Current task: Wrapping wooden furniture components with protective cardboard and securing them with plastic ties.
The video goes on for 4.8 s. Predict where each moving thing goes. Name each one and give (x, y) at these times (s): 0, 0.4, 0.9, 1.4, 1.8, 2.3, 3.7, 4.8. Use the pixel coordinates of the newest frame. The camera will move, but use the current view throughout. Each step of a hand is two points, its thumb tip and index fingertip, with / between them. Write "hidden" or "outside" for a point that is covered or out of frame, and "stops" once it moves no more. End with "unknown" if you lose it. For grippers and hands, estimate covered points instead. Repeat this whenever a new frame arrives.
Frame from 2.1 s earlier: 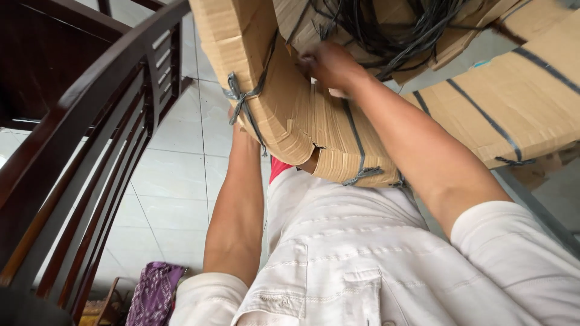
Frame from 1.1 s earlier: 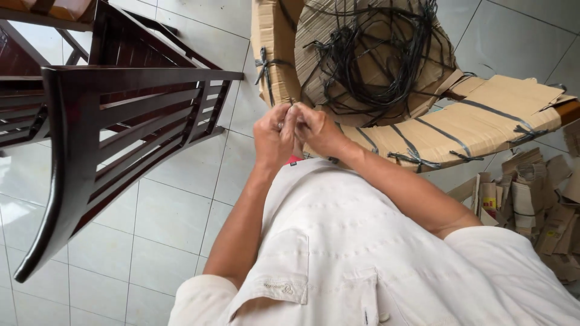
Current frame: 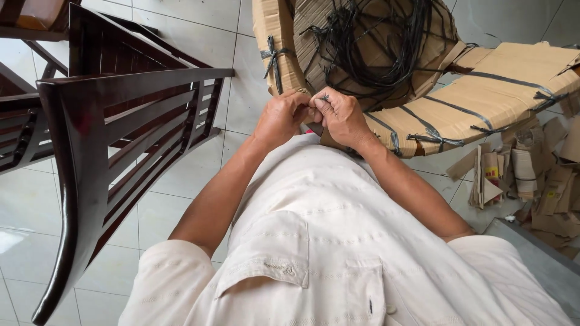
dark grey plastic tie: (313, 101) (315, 94) (303, 107) (310, 98) (301, 96) (297, 98) (292, 105) (299, 105)
left hand: (308, 111)/(311, 106) (308, 99)/(311, 95) (310, 111)/(314, 104) (306, 98)/(309, 98) (302, 96)/(303, 105) (290, 89)/(296, 99) (290, 106)/(292, 115) (293, 114)/(296, 109)
right hand: (317, 98)/(311, 105) (330, 106)/(337, 109) (304, 96)/(318, 102) (316, 91)/(316, 96) (313, 101)/(307, 93) (300, 105)/(297, 97) (296, 102)/(297, 106) (296, 106)/(295, 110)

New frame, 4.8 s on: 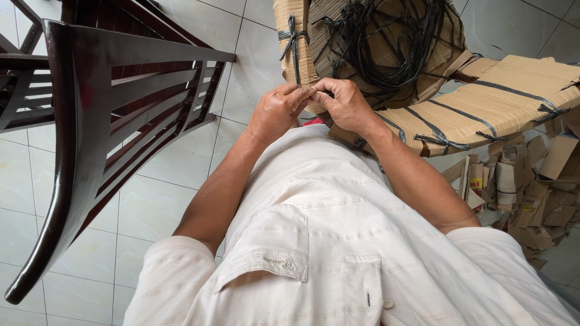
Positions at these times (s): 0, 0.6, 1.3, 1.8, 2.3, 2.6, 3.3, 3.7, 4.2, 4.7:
dark grey plastic tie: (314, 92) (309, 94) (322, 91) (325, 88) (317, 80) (315, 78) (317, 77) (313, 77) (314, 80) (318, 83)
left hand: (307, 101)/(310, 96) (300, 95)/(299, 94) (308, 96)/(308, 98) (324, 95)/(323, 96) (320, 88)/(322, 89) (317, 81)/(319, 81) (317, 95)/(317, 67) (314, 96)/(314, 68) (313, 92)/(315, 71) (313, 82)/(313, 86)
right hand: (310, 93)/(309, 98) (318, 89)/(327, 91) (337, 80)/(345, 86) (327, 76)/(339, 90) (326, 79)/(319, 77) (327, 77)/(325, 82) (324, 81)/(323, 78) (320, 85)/(316, 79) (318, 84)/(316, 84) (321, 84)/(320, 89)

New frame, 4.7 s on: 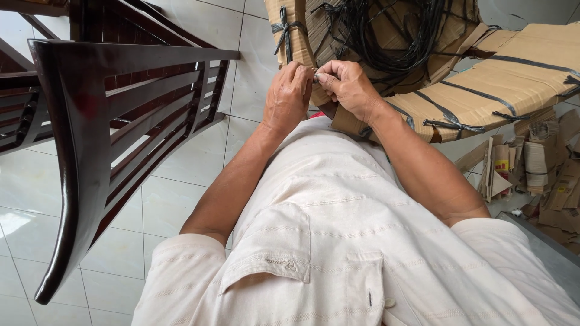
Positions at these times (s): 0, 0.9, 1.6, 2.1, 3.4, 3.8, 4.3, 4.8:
grey plastic tie strand: hidden hidden hidden hidden (347, 65) outside outside hidden
left hand: (309, 75)/(309, 79) (309, 77)/(308, 81) (293, 61)/(273, 40) (287, 21)/outside (289, 23)/outside (292, 20)/outside (346, 51)/(341, 37) (294, 20)/outside
right hand: (319, 76)/(318, 82) (316, 74)/(317, 78) (346, 77)/(341, 72) (371, 80)/(364, 83) (360, 56)/(351, 61) outside outside (423, 16)/(412, 12)

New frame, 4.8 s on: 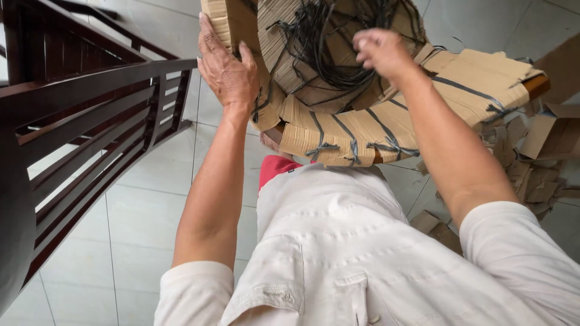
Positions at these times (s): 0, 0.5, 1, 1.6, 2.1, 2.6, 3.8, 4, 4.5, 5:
long grey plastic tie: hidden hidden hidden hidden hidden (327, 35) (241, 136) (263, 183) (293, 177) (339, 180)
left hand: (240, 44)/(200, 18) (234, 48)/(196, 15) (230, 48)/(193, 15) (231, 48)/(193, 15) (232, 48)/(195, 11) (235, 48)/(197, 13) (277, 132)/(303, 139) (281, 169)/(298, 179) (211, 178)/(224, 187) (193, 202)/(202, 204)
right hand: (363, 44)/(354, 39) (324, 99)/(315, 98) (287, 66)/(283, 66) (317, 47)/(324, 54) (330, 32)/(326, 29) (332, 25)/(329, 19) (336, 163)/(326, 153) (289, 202)/(275, 190) (370, 125)/(354, 131) (421, 138)/(404, 139)

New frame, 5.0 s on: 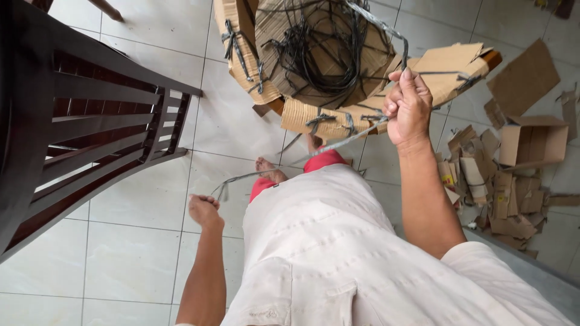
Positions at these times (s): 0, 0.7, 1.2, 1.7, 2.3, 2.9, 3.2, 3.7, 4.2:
long grey plastic tie: (340, 143) (400, 75) (406, 85) (398, 82) (362, 95) (344, 117) (354, 107) (390, 35) (387, 35)
left hand: (193, 197)/(203, 199) (368, 109)/(363, 128) (326, 142)/(324, 157) (301, 137)/(300, 153) (350, 118)/(349, 118) (317, 121)/(318, 127) (297, 113)/(300, 121) (266, 133)/(271, 136) (271, 137)/(277, 138)
right hand: (407, 71)/(393, 77) (445, 7)/(427, 27) outside/(513, 17) (505, 10)/(506, 19) (367, 75)/(354, 62) (355, 110)/(349, 115) (370, 98)/(362, 106) (403, 42)/(393, 43) (400, 38)/(390, 42)

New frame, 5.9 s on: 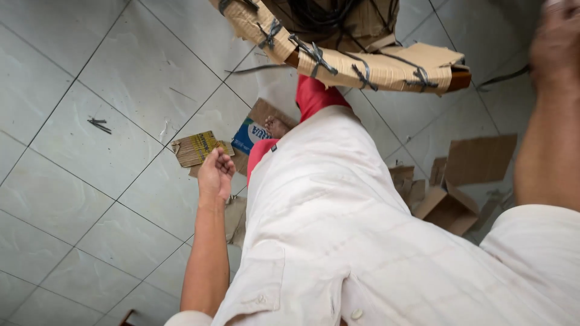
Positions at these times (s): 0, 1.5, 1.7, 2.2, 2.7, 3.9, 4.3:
long grey plastic tie: hidden outside (368, 22) (419, 45) (455, 30) outside (368, 49)
left hand: (215, 152)/(222, 153) (375, 91)/(364, 82) (398, 60)/(396, 51) (435, 77)/(434, 80) (452, 72)/(449, 87) (314, 153)/(321, 156) (333, 121)/(339, 123)

